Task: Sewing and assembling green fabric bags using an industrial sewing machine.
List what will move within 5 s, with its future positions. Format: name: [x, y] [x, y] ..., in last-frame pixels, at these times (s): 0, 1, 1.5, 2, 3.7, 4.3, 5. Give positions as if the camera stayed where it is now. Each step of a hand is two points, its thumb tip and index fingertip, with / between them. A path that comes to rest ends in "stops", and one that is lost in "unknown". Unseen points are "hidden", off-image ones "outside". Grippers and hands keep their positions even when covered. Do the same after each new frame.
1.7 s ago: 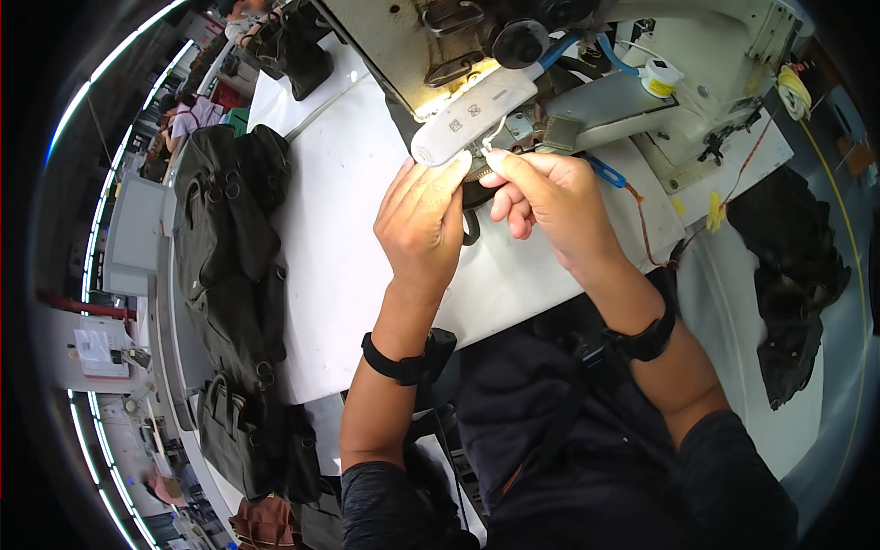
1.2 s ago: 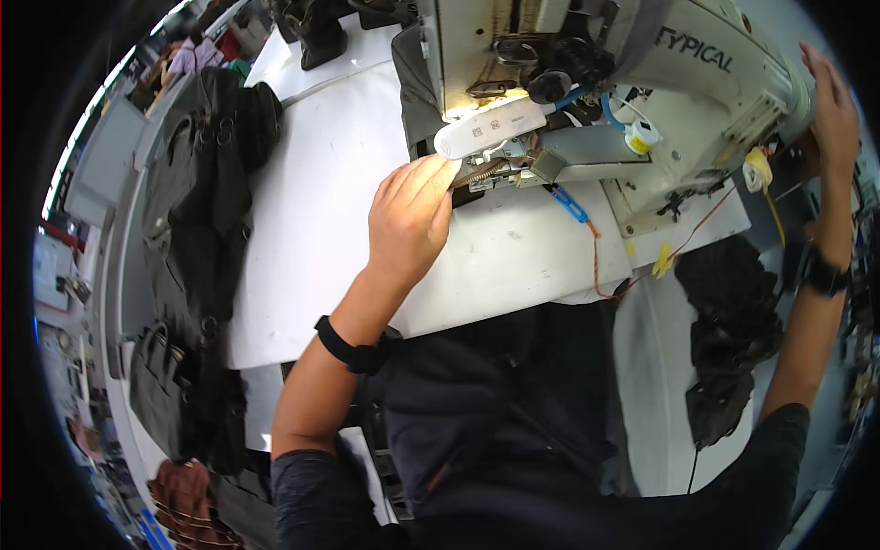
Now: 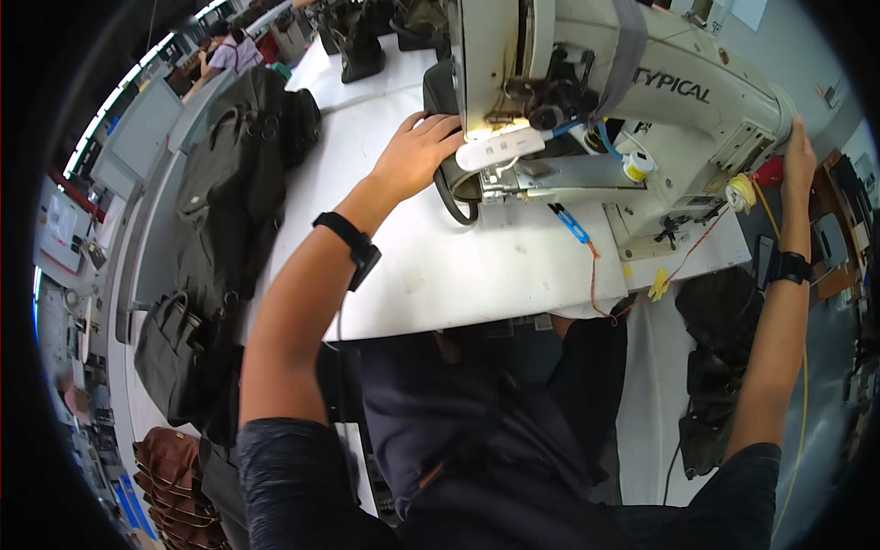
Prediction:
olive green fabric bag: [448, 137] [349, 205] [344, 219] [342, 219] [349, 221] [350, 215] [302, 203]
blue thread snips: [571, 224] [571, 224] [560, 213] [487, 236] [439, 232] [577, 241] [576, 244]
left hand: [439, 149]/[468, 131] [370, 276]/[401, 243] [369, 288]/[400, 260] [376, 289]/[402, 263] [368, 291]/[395, 267] [373, 286]/[402, 246] [293, 254]/[256, 229]
right hand: [797, 117]/[789, 123] [622, 279]/[620, 265] [575, 229]/[571, 211] [486, 241]/[490, 257] [439, 240]/[447, 257] [563, 242]/[575, 243] [565, 245]/[577, 240]

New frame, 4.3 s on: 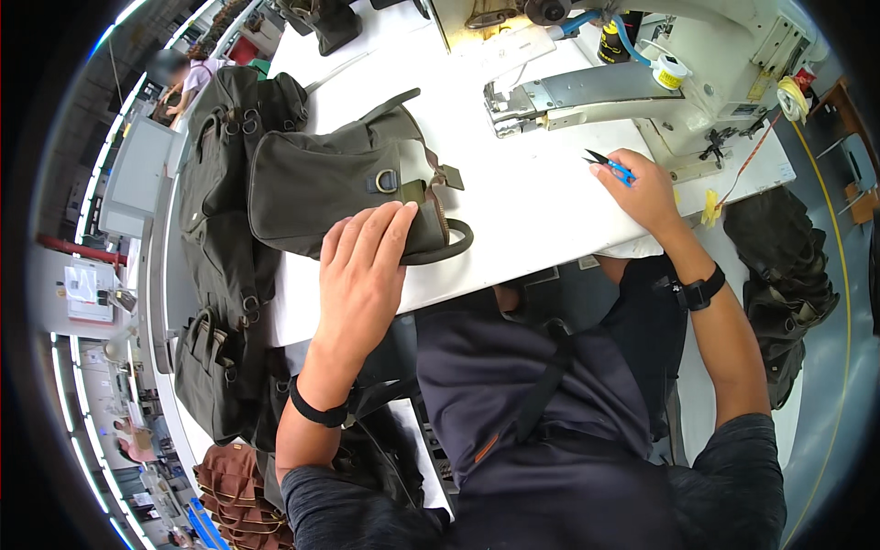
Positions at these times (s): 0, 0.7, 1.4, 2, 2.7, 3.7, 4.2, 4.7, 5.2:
olive green fabric bag: [344, 186] [287, 188] [293, 196] [299, 192] [306, 192] [318, 194] [310, 70] [319, 23] [323, 20]
blue thread snips: [613, 168] [613, 171] [616, 171] [616, 171] [617, 169] [621, 158] [614, 175] [648, 206] [658, 221]
left hand: [389, 258]/[410, 207] [294, 245]/[248, 229] [258, 289]/[235, 288] [245, 278]/[211, 199] [254, 245]/[249, 246] [348, 266]/[305, 218] [291, 104]/[299, 114] [329, 52]/[322, 43] [353, 45]/[318, 63]
right hand: [598, 171]/[611, 170] [600, 174]/[612, 167] [605, 170]/[616, 165] [606, 172]/[618, 169] [606, 170]/[618, 166] [603, 154]/[613, 151] [604, 179]/[616, 174] [631, 212]/[638, 208] [643, 228]/[654, 225]

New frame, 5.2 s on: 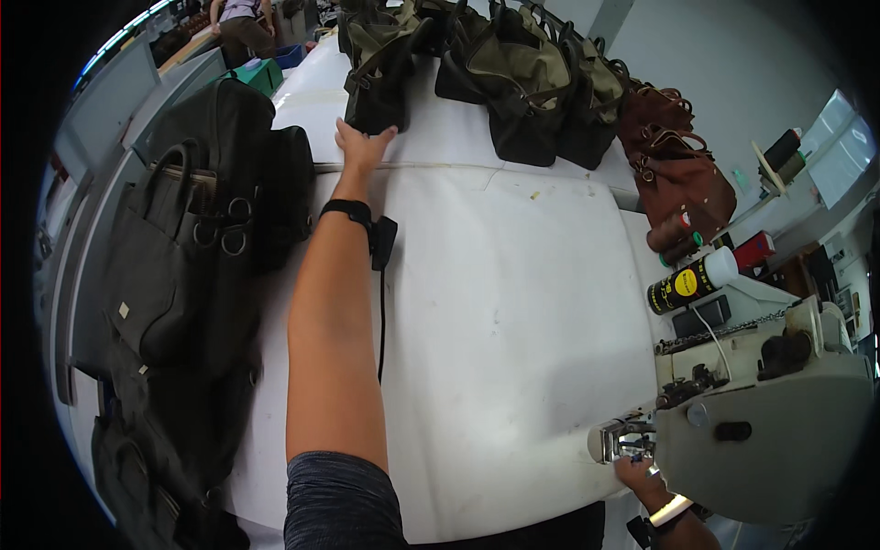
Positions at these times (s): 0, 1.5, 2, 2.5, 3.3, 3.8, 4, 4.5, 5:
olive green fabric bag: [144, 488] [132, 425] hidden [491, 530] outside outside outside outside outside
blue thread snips: [637, 456] [617, 426] [620, 422] [635, 445] stops
left hand: [394, 127]/[340, 121] [108, 378]/[102, 379] unknown
right hand: [617, 452]/[627, 450] [608, 425]/[618, 417] [610, 423]/[619, 409] [587, 489]/[610, 464] [513, 529]/[523, 526] [540, 497]/[568, 494] [539, 481]/[571, 467] [564, 506]/[566, 479] [537, 505]/[583, 485]

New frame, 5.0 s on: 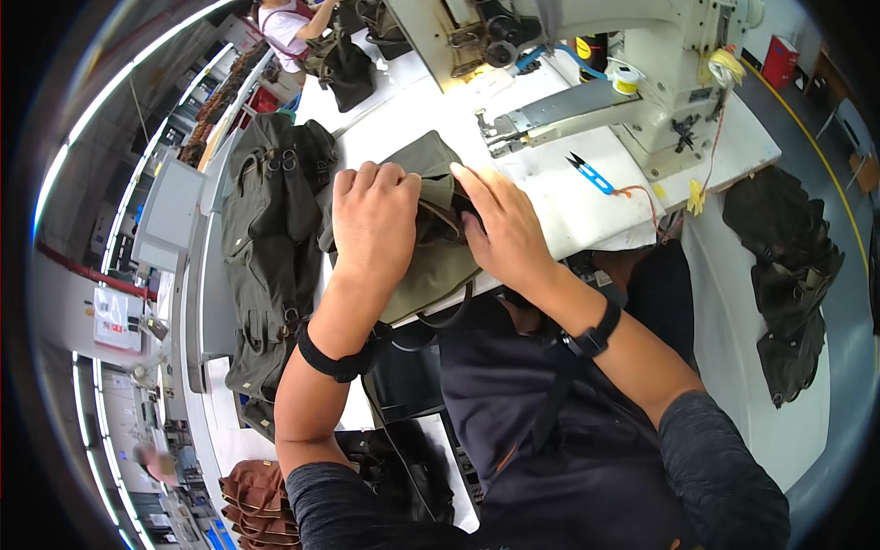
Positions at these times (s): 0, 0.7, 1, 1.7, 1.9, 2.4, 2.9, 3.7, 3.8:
olive green fabric bag: [413, 227] [415, 230] [407, 265] [420, 256] [421, 257] [434, 261] [430, 263] [422, 229] [424, 231]
left hand: [405, 197]/[408, 193] [408, 221]/[419, 195] [413, 212]/[436, 194] [447, 179]/[452, 173] [444, 184]/[448, 170] [449, 178]/[459, 166] [449, 179]/[465, 167] [460, 278]/[475, 254] [468, 297]/[480, 274]
right hand: [469, 218]/[463, 168] [457, 205]/[435, 182] [486, 201]/[467, 209] [474, 179]/[474, 176] [479, 183]/[484, 184] [484, 173]/[490, 173] [480, 179]/[481, 172] [484, 232]/[496, 227] [485, 233]/[496, 228]

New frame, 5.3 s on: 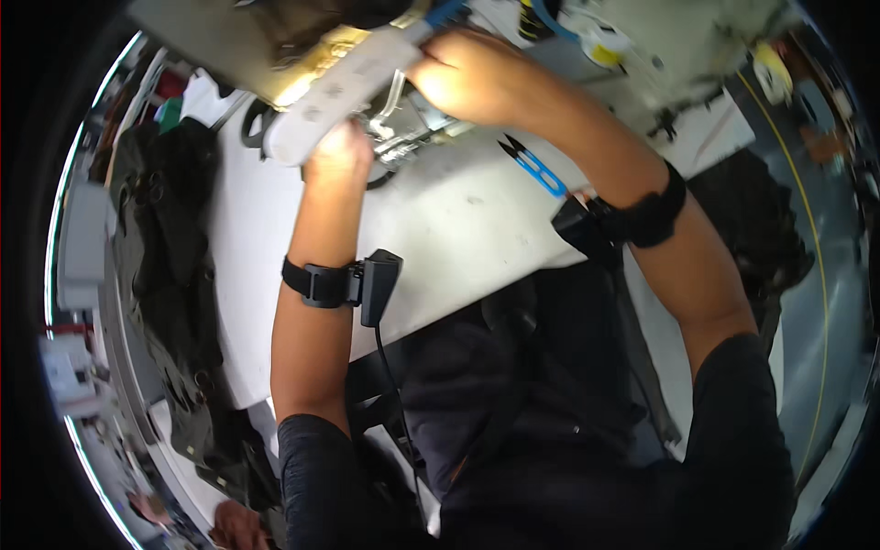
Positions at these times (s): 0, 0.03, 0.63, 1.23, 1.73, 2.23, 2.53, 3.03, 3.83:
olive green fabric bag: [296, 124] [296, 121] [280, 152] [279, 177] [276, 174] [277, 167] [282, 176] [283, 159] [286, 170]
left hand: [296, 65]/[320, 49] [297, 61]/[325, 48] [244, 87]/[283, 54] [275, 123]/[299, 87] [279, 150]/[319, 106] [304, 142]/[334, 104] [311, 126]/[350, 80] [328, 118]/[361, 85] [349, 146]/[363, 128]
right hand: [393, 69]/[402, 77] [387, 71]/[396, 74] [390, 79]/[407, 73] [403, 89]/[413, 90] [404, 110]/[424, 99] [422, 120]/[431, 108] [465, 123]/[470, 118] [390, 68]/[414, 72] [398, 76]/[415, 63]

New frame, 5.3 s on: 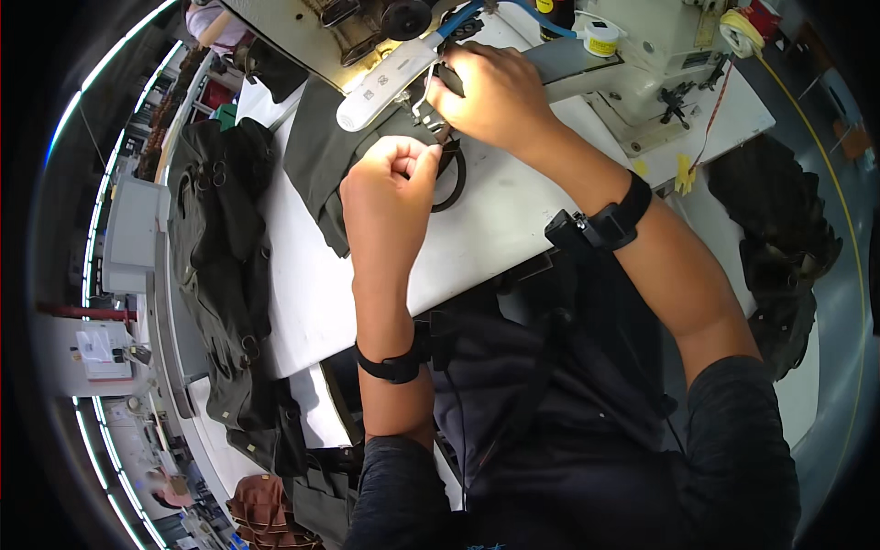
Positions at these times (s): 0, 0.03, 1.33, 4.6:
left hand: [433, 153]/[425, 163] [431, 154]/[425, 163] [410, 168]/[384, 142] [395, 182]/[412, 150]

